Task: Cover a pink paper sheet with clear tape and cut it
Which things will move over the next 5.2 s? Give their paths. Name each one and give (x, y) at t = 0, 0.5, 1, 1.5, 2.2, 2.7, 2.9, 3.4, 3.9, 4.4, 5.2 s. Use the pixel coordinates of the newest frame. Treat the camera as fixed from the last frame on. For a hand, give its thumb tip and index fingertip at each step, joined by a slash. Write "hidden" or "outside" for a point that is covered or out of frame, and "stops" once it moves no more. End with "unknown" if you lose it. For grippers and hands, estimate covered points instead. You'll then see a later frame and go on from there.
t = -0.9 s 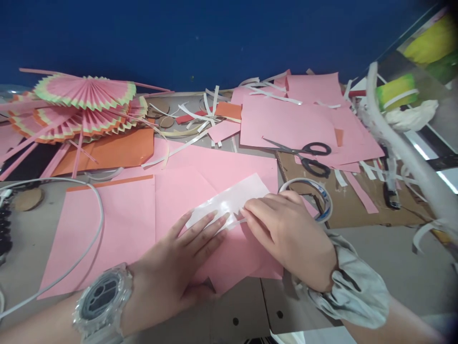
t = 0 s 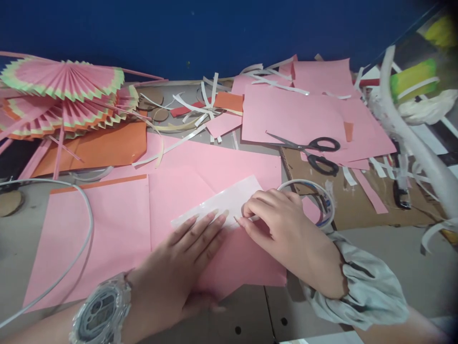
pink paper sheet with glossy white band: (232, 234) (232, 233) (230, 234) (227, 236) (208, 241) stops
roll of clear tape: (306, 204) (304, 204) (303, 205) (302, 202) (285, 200) stops
left hand: (224, 307)/(228, 232) (224, 306)/(225, 234) (237, 316)/(235, 227) (225, 295)/(223, 224) (227, 284)/(219, 216) (225, 284)/(219, 216) (225, 283)/(219, 216) (224, 284)/(222, 221) (221, 286)/(221, 224) (216, 287)/(223, 227) (217, 290)/(220, 228)
right hand: (246, 217)/(251, 223) (246, 217)/(249, 223) (246, 217)/(249, 222) (263, 204)/(263, 195) (274, 215)/(281, 218) (250, 213)/(251, 217) (249, 216)/(256, 222) (244, 212)/(252, 219) (242, 212)/(250, 219) (244, 212)/(251, 219) (247, 211)/(254, 212)

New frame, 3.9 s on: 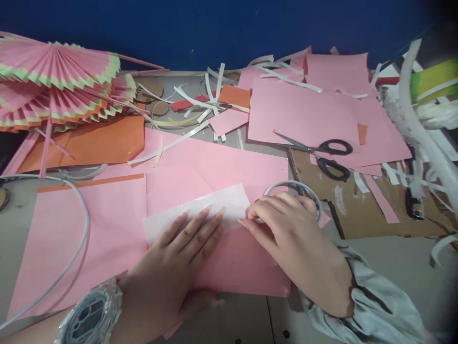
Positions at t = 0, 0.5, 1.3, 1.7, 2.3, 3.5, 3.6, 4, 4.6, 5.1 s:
pink paper sheet with glossy white band: (208, 247) (208, 247) (207, 249) (198, 258) (197, 255) (189, 259) (192, 259) (198, 255) (198, 253) (205, 248)
roll of clear tape: (291, 204) (291, 204) (294, 204) (289, 209) (298, 207) (286, 213) (290, 212) hidden hidden hidden
left hand: (221, 296)/(222, 229) (216, 297)/(224, 233) (217, 300)/(221, 234) (222, 301)/(217, 236) (225, 306)/(227, 235) (221, 306)/(228, 237) (224, 300)/(231, 234) (232, 293)/(235, 227) (228, 313)/(244, 238) (234, 280)/(246, 226)
right hand: (245, 217)/(254, 225) (247, 217)/(255, 225) (252, 217)/(258, 218) (250, 227)/(249, 237) (281, 211)/(268, 206) (247, 225)/(256, 236) (250, 227)/(260, 237) (260, 222)/(263, 232) (257, 224)/(268, 231) (262, 222)/(274, 232)

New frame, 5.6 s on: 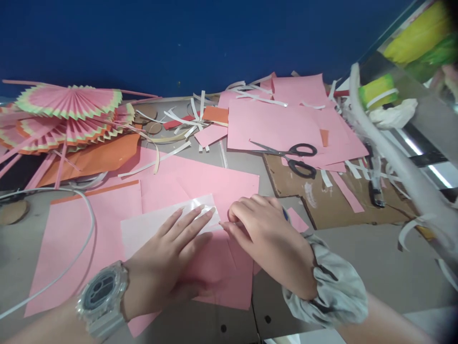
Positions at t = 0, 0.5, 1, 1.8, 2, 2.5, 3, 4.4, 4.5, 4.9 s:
roll of clear tape: (272, 216) hidden hidden hidden hidden hidden hidden (264, 206) (263, 206) hidden
left hand: (203, 276)/(213, 234) (211, 300)/(216, 227) (210, 292)/(218, 228) (211, 286)/(218, 230) (215, 279)/(219, 227) (189, 266)/(195, 244) (187, 252)/(196, 241) (190, 241)/(201, 230) (188, 240)/(194, 237) (186, 242)/(196, 228)

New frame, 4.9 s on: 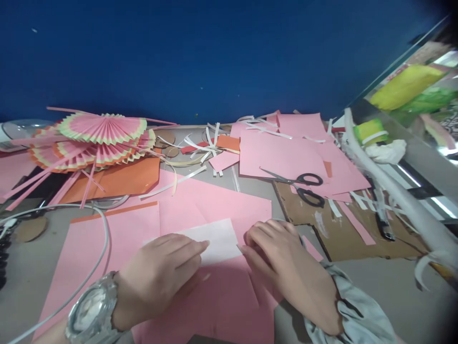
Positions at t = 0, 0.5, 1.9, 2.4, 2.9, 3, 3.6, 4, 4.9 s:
left hand: (204, 271)/(213, 255) (201, 280)/(209, 264) (205, 287)/(204, 269) (205, 299)/(213, 267) (197, 302)/(197, 275) (175, 313)/(178, 287) (161, 317)/(162, 288) (150, 323)/(148, 297) (135, 313)/(141, 280)

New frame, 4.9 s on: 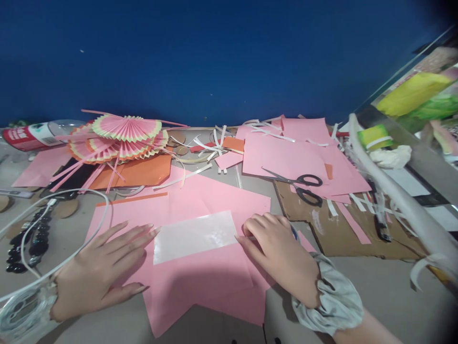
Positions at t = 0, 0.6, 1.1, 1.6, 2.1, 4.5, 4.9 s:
left hand: (148, 280)/(153, 254) (147, 275)/(156, 242) (184, 295)/(197, 243) (169, 299)/(187, 247) (169, 299)/(189, 252) (157, 320)/(171, 257) (222, 300)/(225, 246)

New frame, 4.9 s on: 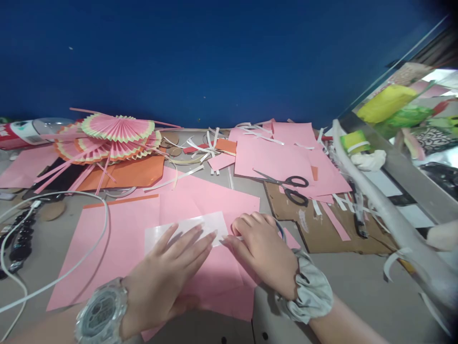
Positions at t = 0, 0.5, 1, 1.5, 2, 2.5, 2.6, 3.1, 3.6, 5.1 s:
left hand: (212, 299)/(216, 247) (162, 289)/(178, 253) (171, 300)/(179, 252) (199, 280)/(208, 237) (200, 283)/(207, 241) (201, 282)/(211, 242) (203, 280)/(212, 240) (199, 281)/(210, 242) (197, 280)/(209, 241) (173, 299)/(188, 249)

